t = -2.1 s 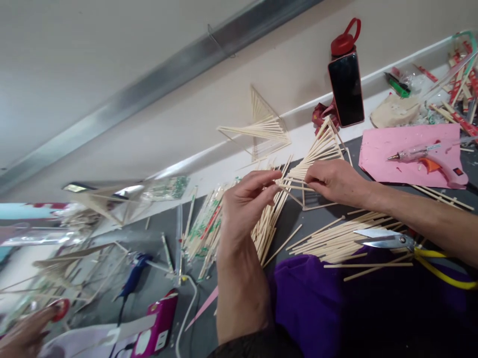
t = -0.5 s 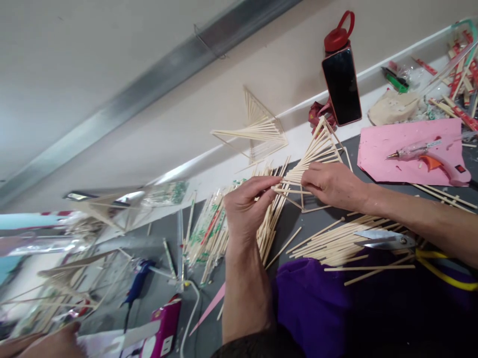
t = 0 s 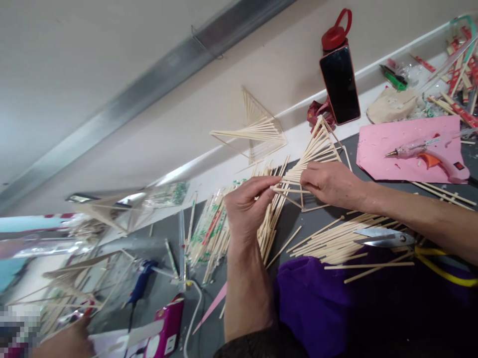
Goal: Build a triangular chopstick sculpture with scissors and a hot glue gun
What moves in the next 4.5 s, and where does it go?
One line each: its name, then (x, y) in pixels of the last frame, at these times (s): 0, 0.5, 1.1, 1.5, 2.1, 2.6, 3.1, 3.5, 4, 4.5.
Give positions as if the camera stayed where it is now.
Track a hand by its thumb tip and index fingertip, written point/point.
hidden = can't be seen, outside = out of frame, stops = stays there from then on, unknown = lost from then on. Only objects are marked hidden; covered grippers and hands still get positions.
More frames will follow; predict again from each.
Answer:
single wooden chopstick: (304, 191) (312, 191) (314, 190) (302, 197) (298, 201) (297, 200) (296, 200) (298, 200) (303, 199) (305, 200)
left hand: (274, 186)/(280, 180) (275, 185)/(280, 179) (280, 182)/(282, 178) (267, 185)/(271, 179) (264, 182)/(267, 178) (267, 181)/(265, 178) (267, 182)/(265, 177) (267, 183)/(266, 178) (270, 183)/(270, 178) (271, 184)/(271, 178)
right hand: (304, 185)/(305, 189) (350, 153)/(341, 161) (360, 193)/(354, 196) (348, 206)/(346, 211) (343, 210)/(339, 212) (344, 206)/(338, 211) (345, 204)/(344, 213) (341, 201)/(336, 202) (344, 199)/(341, 200) (345, 200)/(343, 202)

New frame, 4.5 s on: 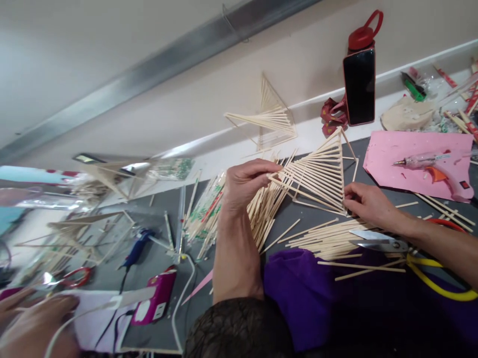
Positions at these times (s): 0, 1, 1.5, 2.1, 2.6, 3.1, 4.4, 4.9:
right hand: (345, 201)/(344, 202) (349, 198)/(341, 201) (350, 207)/(349, 210) (349, 205)/(349, 208) (353, 205)/(346, 206) (351, 206)/(347, 210) (350, 205)/(345, 211) (353, 205)/(351, 212)

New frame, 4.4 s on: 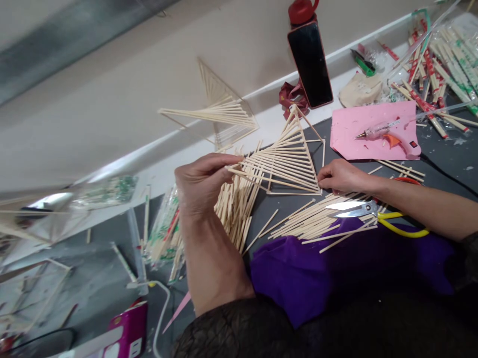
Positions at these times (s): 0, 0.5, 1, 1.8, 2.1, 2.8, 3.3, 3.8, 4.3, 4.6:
pink hot glue gun: (390, 134) (390, 134) (390, 134) (390, 134) (390, 134) (388, 131) (406, 102) (411, 79) (399, 71) (411, 70)
left hand: (237, 166)/(237, 158) (241, 166)/(241, 159) (241, 166)/(242, 160) (239, 166)/(241, 157) (226, 158)/(231, 154) (224, 181)/(236, 182) (217, 185)/(233, 187) (257, 192)/(271, 193) (275, 199)/(287, 201) (287, 200)/(292, 202)
right hand: (323, 185)/(320, 191) (325, 183)/(325, 191) (325, 186)/(325, 191) (327, 182)/(321, 187) (327, 178)/(322, 182) (397, 140)/(404, 136) (409, 118)/(415, 118) (423, 95)/(408, 98) (410, 110)/(395, 93) (407, 105)/(405, 101)

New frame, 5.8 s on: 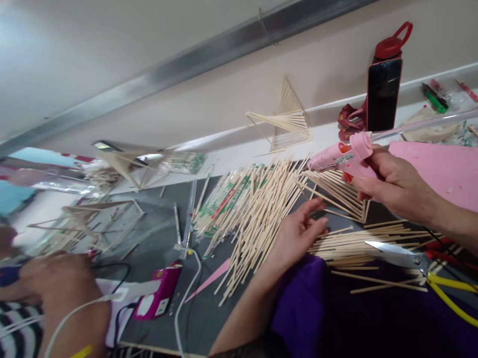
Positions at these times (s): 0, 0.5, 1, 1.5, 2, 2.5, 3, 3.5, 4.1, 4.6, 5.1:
pink hot glue gun: (351, 156) (348, 160) (347, 160) (346, 161) (347, 162) (347, 161) stops
single wooden chopstick: (332, 201) (328, 200) (327, 201) (327, 201) (327, 200) (327, 200) (327, 201) (324, 202) (322, 203) stops
left hand: (328, 218)/(325, 204) (295, 186)/(292, 173) (294, 183)/(292, 176) stops
right hand: (352, 178)/(350, 173) (349, 181)/(349, 176) (347, 181)/(346, 174) (347, 181)/(344, 170) (350, 182)/(347, 174) (349, 182)/(346, 174) (348, 182)/(346, 173) (349, 182)/(345, 172) (347, 182)/(344, 171) (348, 182)/(343, 167) (345, 181)/(339, 163)

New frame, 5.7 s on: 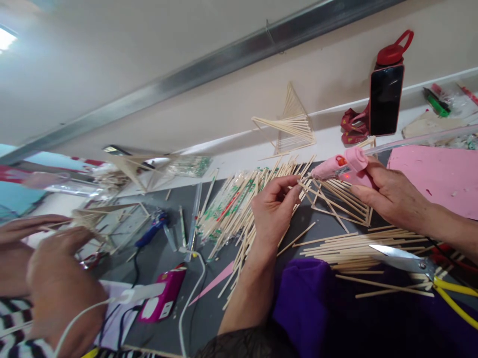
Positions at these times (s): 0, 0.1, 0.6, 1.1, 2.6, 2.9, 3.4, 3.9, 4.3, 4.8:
pink hot glue gun: (349, 167) (347, 168) (357, 158) outside (453, 182) stops
left hand: (301, 185)/(299, 181) (301, 184)/(299, 180) (301, 185)/(300, 179) (301, 183)/(299, 176) (304, 182)/(301, 172) (303, 183)/(303, 175) (301, 194)/(295, 183) (345, 216)/(343, 210) (346, 210)/(346, 206) (347, 203)/(342, 204)
right hand: (351, 185)/(344, 173) (351, 187)/(345, 175) (357, 181)/(359, 177) (475, 163)/(475, 162) outside/(474, 198) outside/(477, 204) (369, 218)/(367, 222) (368, 216)/(368, 221) (374, 214)/(374, 220) (377, 216)/(378, 220)

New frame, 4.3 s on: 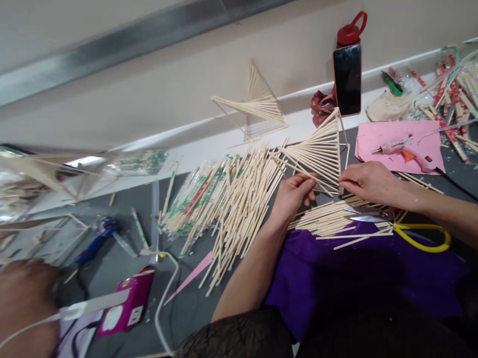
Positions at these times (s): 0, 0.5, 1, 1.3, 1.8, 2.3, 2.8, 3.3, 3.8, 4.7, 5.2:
left hand: (318, 181)/(319, 179) (319, 175)/(315, 178) (320, 174)/(317, 179) (322, 175)/(317, 181) (322, 178)/(317, 186) (319, 177)/(318, 187) (257, 164)/(250, 159) (275, 161)/(271, 157) (271, 161)/(269, 158) (272, 160)/(271, 158) (272, 160)/(270, 153)
right hand: (343, 181)/(344, 188) (347, 186)/(349, 190) (344, 187)/(343, 192) (343, 186)/(344, 191) (308, 167)/(311, 171) (304, 165)/(307, 167) (304, 167)/(304, 168) (306, 168)/(305, 168) (305, 172)/(305, 174) stops

